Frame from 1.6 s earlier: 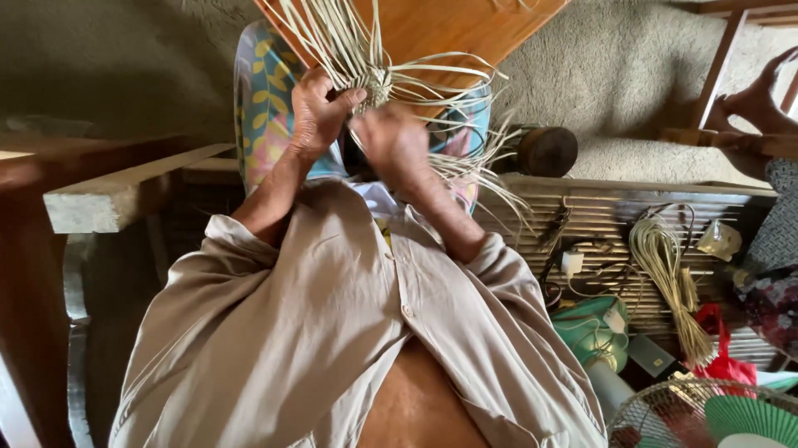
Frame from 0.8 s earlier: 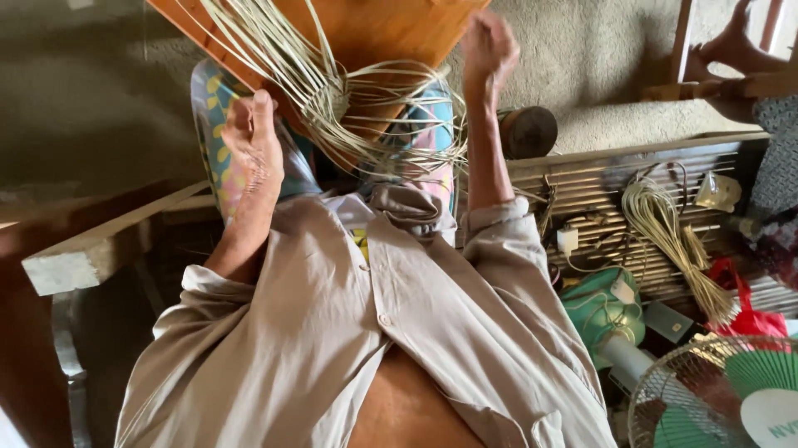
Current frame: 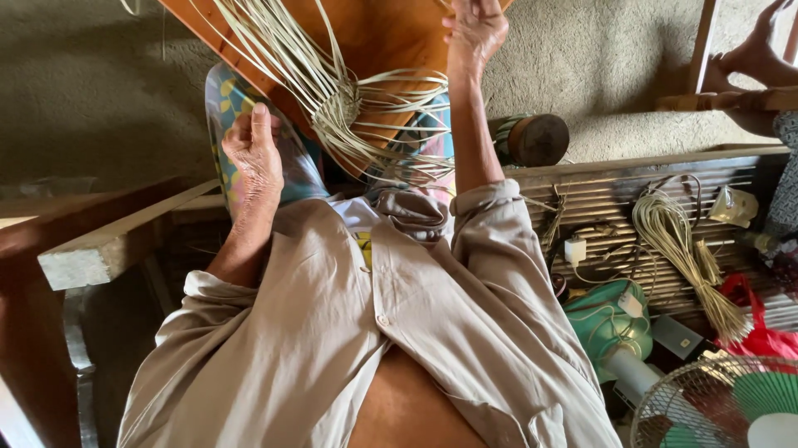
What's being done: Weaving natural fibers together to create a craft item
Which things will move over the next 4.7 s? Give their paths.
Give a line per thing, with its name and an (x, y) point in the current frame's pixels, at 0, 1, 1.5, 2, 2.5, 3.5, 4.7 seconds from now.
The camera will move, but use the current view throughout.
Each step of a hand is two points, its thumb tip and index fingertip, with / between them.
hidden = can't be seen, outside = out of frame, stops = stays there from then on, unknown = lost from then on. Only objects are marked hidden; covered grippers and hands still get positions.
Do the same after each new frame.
single pale fiber strip: (446, 7) (511, 147) (362, 139) (283, 115) (234, 111) (355, 180) (444, 187)
left hand: (258, 104)/(266, 138) (363, 137)/(360, 132) (351, 132)/(336, 148) (210, 108)/(192, 125) (64, 106)/(64, 118) (239, 154)/(242, 154) (340, 140)/(357, 150)
right hand: outside (610, 169)/(602, 166) (378, 137)/(369, 140) (484, 116)/(474, 121) (523, 139)/(517, 144) (448, 91)/(437, 99) (322, 171)/(330, 174)

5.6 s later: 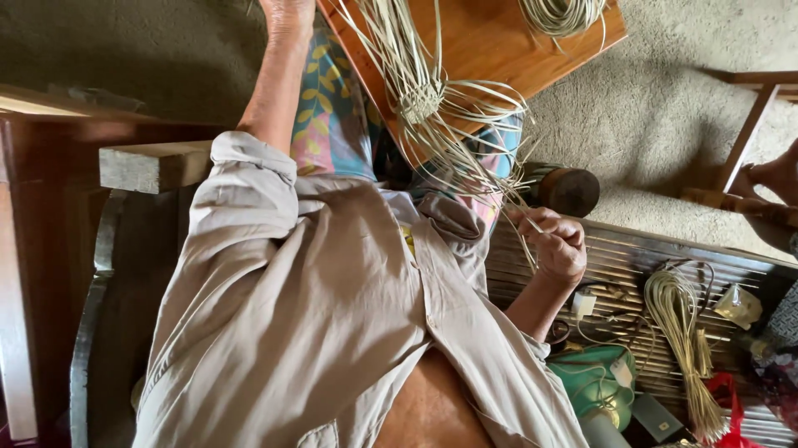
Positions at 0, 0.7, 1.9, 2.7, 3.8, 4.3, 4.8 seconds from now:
woven fiber piece with loose strands: (420, 100) (420, 100) (428, 100) (411, 102) (397, 116) (400, 119) (397, 123)
single pale fiber strip: (514, 209) (452, 125) (322, 112) (313, 116) (310, 114) (309, 111) (314, 123)
left hand: outside (448, 111)/(462, 104) (398, 93)/(390, 100) (378, 100)/(373, 110) (383, 99)/(384, 109) (378, 104)/(382, 107) (382, 105)/(385, 113)
right hand: (545, 243)/(532, 246) (463, 127)/(457, 141) (414, 143)/(417, 114) (435, 154)/(459, 106) (392, 93)/(408, 97) (389, 97)/(401, 97) (396, 104)/(394, 109)

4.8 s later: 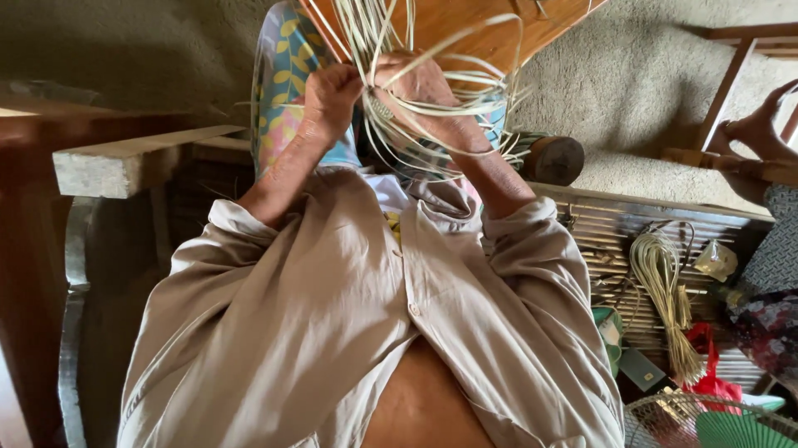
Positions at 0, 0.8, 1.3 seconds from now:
left hand: (360, 81)/(365, 90) (367, 78)/(374, 83) (376, 83)/(385, 86)
right hand: (376, 80)/(375, 85) (382, 82)/(384, 90) (383, 72)/(379, 66)

